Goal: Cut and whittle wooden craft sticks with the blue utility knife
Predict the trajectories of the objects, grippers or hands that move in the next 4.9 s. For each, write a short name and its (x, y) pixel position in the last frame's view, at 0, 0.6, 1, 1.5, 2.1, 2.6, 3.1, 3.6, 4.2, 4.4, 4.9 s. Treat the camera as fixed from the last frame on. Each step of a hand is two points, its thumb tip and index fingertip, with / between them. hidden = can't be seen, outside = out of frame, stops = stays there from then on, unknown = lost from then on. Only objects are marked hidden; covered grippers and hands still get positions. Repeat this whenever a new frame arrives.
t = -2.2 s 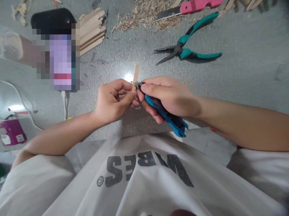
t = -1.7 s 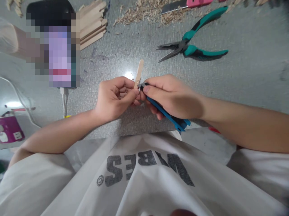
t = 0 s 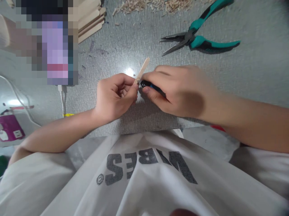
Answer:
blue utility knife: (160, 92) (161, 92) (160, 92) (159, 93) (157, 86) (157, 86) (157, 84) (157, 83) (156, 85) stops
left hand: (169, 84)/(161, 93) (170, 86)/(161, 93) (169, 86)/(161, 94) (165, 85)/(157, 94) (160, 86)/(158, 94) (163, 81)/(159, 92) (164, 80)/(160, 91) (166, 81)/(160, 92) (162, 81)/(157, 92) stops
right hand: (169, 88)/(167, 87) (169, 88)/(165, 85) (169, 89)/(163, 85) (169, 88)/(164, 82) (167, 89)/(165, 63) (166, 88)/(166, 61) (167, 88)/(168, 58) (166, 88)/(166, 68) stops

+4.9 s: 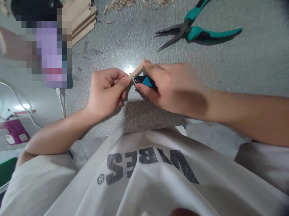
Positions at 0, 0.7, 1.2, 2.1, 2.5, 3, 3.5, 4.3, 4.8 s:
wooden craft stick: (132, 76) (132, 73) (132, 74) (132, 70) (135, 71) (135, 71) (134, 72) (132, 69) (134, 72)
blue utility knife: (153, 84) (153, 83) (152, 82) (154, 80) (158, 78) (158, 79) (155, 80) (158, 76) (154, 80)
left hand: (159, 80)/(154, 89) (161, 76)/(155, 86) (163, 77)/(157, 88) (165, 75)/(159, 82) (167, 76)/(161, 85) (167, 76)/(162, 84) (159, 82)/(163, 82) (160, 77)/(160, 78) (160, 82)/(163, 83)
right hand: (162, 85)/(161, 67) (162, 85)/(162, 56) (162, 84)/(162, 57) (163, 80)/(164, 72) (164, 79)/(165, 74) (164, 81)/(165, 72) (162, 80)/(157, 70) (166, 77)/(158, 68) (162, 80)/(156, 70)

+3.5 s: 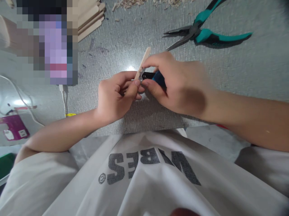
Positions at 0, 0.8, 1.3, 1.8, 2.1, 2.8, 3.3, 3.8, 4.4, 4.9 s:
wooden craft stick: (140, 71) (137, 68) (140, 71) (138, 69) (139, 67) (139, 75) (140, 79) (139, 79) (136, 77) (137, 77)
blue utility knife: (159, 79) (163, 76) (159, 80) (164, 73) (160, 78) (160, 80) (162, 82) (159, 83) (156, 84) (162, 84)
left hand: (164, 82)/(167, 82) (165, 76)/(165, 78) (165, 82)/(168, 83) (167, 77)/(165, 81) (168, 77)/(165, 80) (160, 81)/(165, 87) (159, 80)/(163, 88) (163, 80)/(161, 86) (161, 77)/(163, 85) (160, 77)/(163, 83)
right hand: (167, 80)/(162, 70) (172, 77)/(163, 68) (167, 80)/(161, 69) (173, 73)/(163, 70) (169, 80)/(163, 65) (168, 84)/(166, 51) (169, 85)/(165, 79) unknown

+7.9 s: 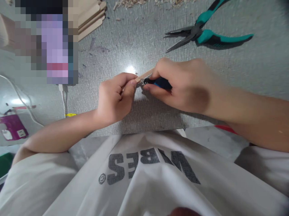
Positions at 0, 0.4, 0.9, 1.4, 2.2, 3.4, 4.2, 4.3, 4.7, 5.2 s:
left hand: (163, 79)/(164, 87) (165, 86)/(163, 95) (165, 79)/(162, 88) (162, 79)/(162, 86) (164, 80)/(159, 90) (166, 81)/(160, 90) (165, 75)/(159, 86) (165, 77)/(159, 86) (164, 78)/(160, 87) (162, 79)/(160, 87)
right hand: (169, 86)/(170, 81) (170, 90)/(171, 89) (168, 80)/(170, 77) (171, 87)/(174, 82) (167, 86)/(170, 80) (172, 88)/(171, 83) (174, 84)/(175, 78) (173, 87)/(173, 82) (172, 87)/(170, 84) (174, 87)/(171, 83)

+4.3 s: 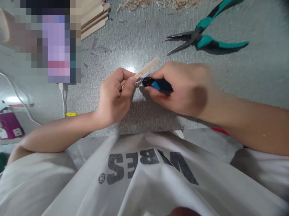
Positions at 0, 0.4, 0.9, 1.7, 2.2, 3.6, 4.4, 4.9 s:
wooden craft stick: (140, 74) (141, 76) (141, 76) (141, 80) (143, 77) (151, 81) (144, 78) (144, 78)
left hand: (167, 78)/(160, 87) (165, 79)/(161, 88) (164, 80)/(161, 88) (169, 84)/(158, 96) (166, 81)/(160, 93) (173, 94)/(177, 86) (170, 85)/(170, 86) (171, 85)/(168, 86)
right hand: (173, 89)/(174, 83) (173, 89)/(171, 85) (175, 89)/(172, 85) (171, 91)/(172, 88) (173, 90)/(172, 85) (169, 90)/(172, 86) (173, 90)/(174, 82) (172, 88)/(168, 77)

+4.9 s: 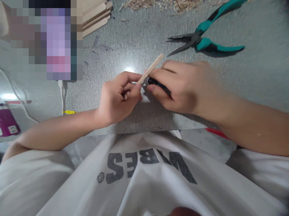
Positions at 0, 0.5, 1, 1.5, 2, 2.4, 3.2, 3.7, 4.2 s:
wooden craft stick: (144, 77) (143, 81) (142, 85) (142, 80) (144, 76) (143, 76) (142, 78) (139, 74) (138, 74)
blue utility knife: (164, 89) (161, 95) (175, 90) (158, 92) (159, 92) (160, 92) (160, 91) (181, 52) (205, 11)
left hand: (172, 84)/(169, 85) (167, 87)/(166, 92) (167, 90)/(163, 97) (176, 85)/(164, 93) (181, 82)/(164, 91) (179, 81)/(164, 90) (174, 83)/(164, 90) (159, 77)/(159, 86) (161, 80)/(159, 83)
right hand: (172, 88)/(168, 76) (173, 91)/(177, 88) (174, 92)/(176, 91) (170, 90)/(172, 89) (171, 89)/(167, 85) (171, 88)/(168, 84) (172, 85)/(171, 81) (194, 57)/(184, 61) (250, 10)/(204, 48)

